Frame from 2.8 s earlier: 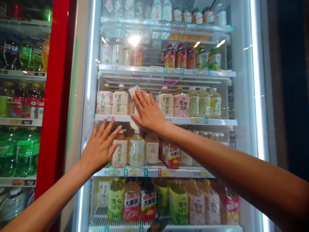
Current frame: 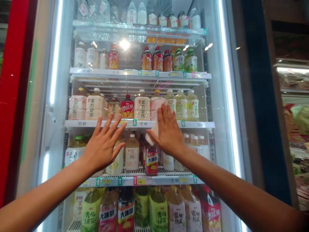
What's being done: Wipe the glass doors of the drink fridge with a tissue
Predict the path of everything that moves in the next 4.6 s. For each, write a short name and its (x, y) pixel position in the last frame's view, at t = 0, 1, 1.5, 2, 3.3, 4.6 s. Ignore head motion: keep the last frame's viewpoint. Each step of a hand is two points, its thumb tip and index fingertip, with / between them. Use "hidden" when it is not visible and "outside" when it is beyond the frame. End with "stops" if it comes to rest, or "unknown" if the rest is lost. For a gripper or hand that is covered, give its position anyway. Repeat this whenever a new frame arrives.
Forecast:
white tissue: (156, 127) (102, 134) (135, 145) (167, 153) (202, 166) (95, 169)
left hand: (125, 145)/(127, 123) (76, 187)/(72, 165) (112, 191)/(111, 167) (153, 176)/(156, 154) (180, 175)/(184, 154) (77, 180)/(75, 162)
right hand: (146, 135)/(157, 112) (92, 150)/(99, 126) (125, 158)/(135, 138) (156, 162)/(171, 144) (190, 175)/(205, 158) (85, 185)/(89, 160)

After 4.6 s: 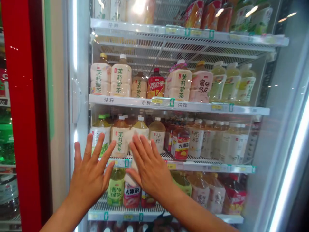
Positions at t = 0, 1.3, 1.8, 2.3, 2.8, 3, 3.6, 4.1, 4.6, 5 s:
white tissue: (135, 151) (185, 191) (213, 191) (238, 188) (257, 189) outside (159, 221) (130, 223) (128, 228) (151, 195)
left hand: (115, 162)/(115, 142) (149, 204)/(156, 189) (167, 208)/(182, 195) (180, 207)/(200, 197) (192, 225)/(207, 212) (183, 225)/(196, 211) (138, 229)/(143, 213) (111, 220)/(112, 203) (112, 220)/(111, 201) (132, 226)/(133, 208)
right hand: (124, 168)/(129, 141) (177, 202)/(189, 189) (202, 198)/(221, 187) (221, 199)/(246, 189) (232, 196)/(258, 187) outside/(203, 231) (150, 226)/(156, 212) (125, 230)/(125, 217) outside/(126, 221) (143, 208)/(149, 194)

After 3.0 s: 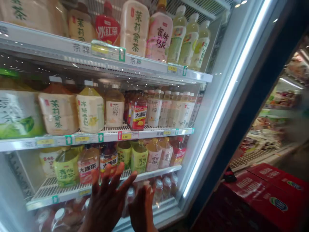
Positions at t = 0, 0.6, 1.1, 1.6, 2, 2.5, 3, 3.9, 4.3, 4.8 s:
white tissue: (142, 189) (101, 192) (60, 206) (61, 211) (90, 170) (123, 163) (140, 156) (80, 187) (26, 198) (27, 203)
left hand: (125, 188)/(133, 174) (73, 208)/(71, 192) (32, 212)/(20, 195) (29, 213)/(13, 194) (62, 209)/(56, 192) (94, 205)/(96, 190) (106, 205)/(108, 189) (38, 201)/(13, 187) (0, 212)/outside outside
right hand: (136, 196)/(144, 186) (95, 198)/(95, 186) (59, 214)/(47, 204) (59, 220)/(53, 207) (83, 185)/(83, 170) (114, 173)/(125, 159) (129, 166)/(143, 151) (80, 194)/(73, 182) (29, 209)/(5, 195) (18, 213)/(7, 192)

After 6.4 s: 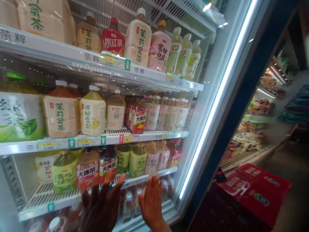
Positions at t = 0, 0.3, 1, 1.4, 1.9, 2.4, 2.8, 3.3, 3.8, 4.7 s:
white tissue: (151, 180) (186, 137) (130, 144) (78, 151) (17, 161) (73, 138) (119, 151) (145, 174) (139, 155) (88, 152)
left hand: (121, 192)/(123, 177) (122, 188)/(125, 173) (87, 192)/(83, 177) (42, 199)/(13, 185) (2, 216)/outside (31, 210)/(16, 192) (67, 198)/(58, 178) (107, 190)/(107, 172) (97, 198)/(100, 177) outside/(2, 30)
right hand: (144, 187)/(152, 176) (171, 153)/(185, 141) (127, 182)/(135, 171) (75, 164)/(73, 145) (19, 183)/outside (67, 160)/(66, 138) (112, 163)/(118, 147) (136, 183)/(142, 172) (135, 163)/(135, 145) (87, 178)/(56, 131)

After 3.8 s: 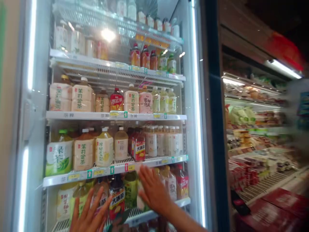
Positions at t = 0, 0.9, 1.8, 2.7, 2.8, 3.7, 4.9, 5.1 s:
white tissue: (141, 180) (107, 177) (41, 78) (42, 86) (73, 75) (146, 87) (174, 119) (183, 96)
left hand: (111, 220)/(113, 198) (72, 149)/(85, 132) (28, 144)/(22, 117) (33, 140)/(30, 115) (44, 135)/(43, 111) (123, 117)/(127, 101) (157, 119)/(165, 103) (154, 119)/(163, 104)
right hand: (139, 188)/(137, 172) (106, 194)/(93, 165) (34, 96)/(34, 69) (38, 98)/(32, 73) (56, 82)/(58, 59) (137, 101)/(143, 82) (166, 122)/(177, 103) (172, 104)/(188, 87)

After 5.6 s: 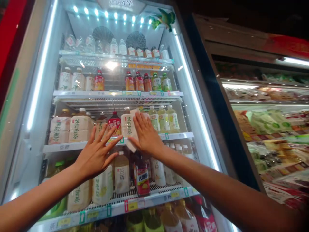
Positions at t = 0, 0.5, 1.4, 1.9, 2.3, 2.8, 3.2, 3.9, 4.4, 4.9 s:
white tissue: (134, 131) (98, 149) outside (138, 213) outside outside (83, 209) outside outside (185, 183)
left hand: (117, 152)/(123, 135) (73, 186)/(76, 165) outside/(99, 212) outside/(113, 222) outside/(112, 231) outside outside outside/(119, 224) (158, 220)/(162, 197) (139, 195)/(145, 175)
right hand: (128, 138)/(133, 115) (93, 163)/(92, 136) outside/(112, 221) outside/(135, 211) outside outside (78, 229)/(83, 203) outside outside (177, 195)/(183, 177)

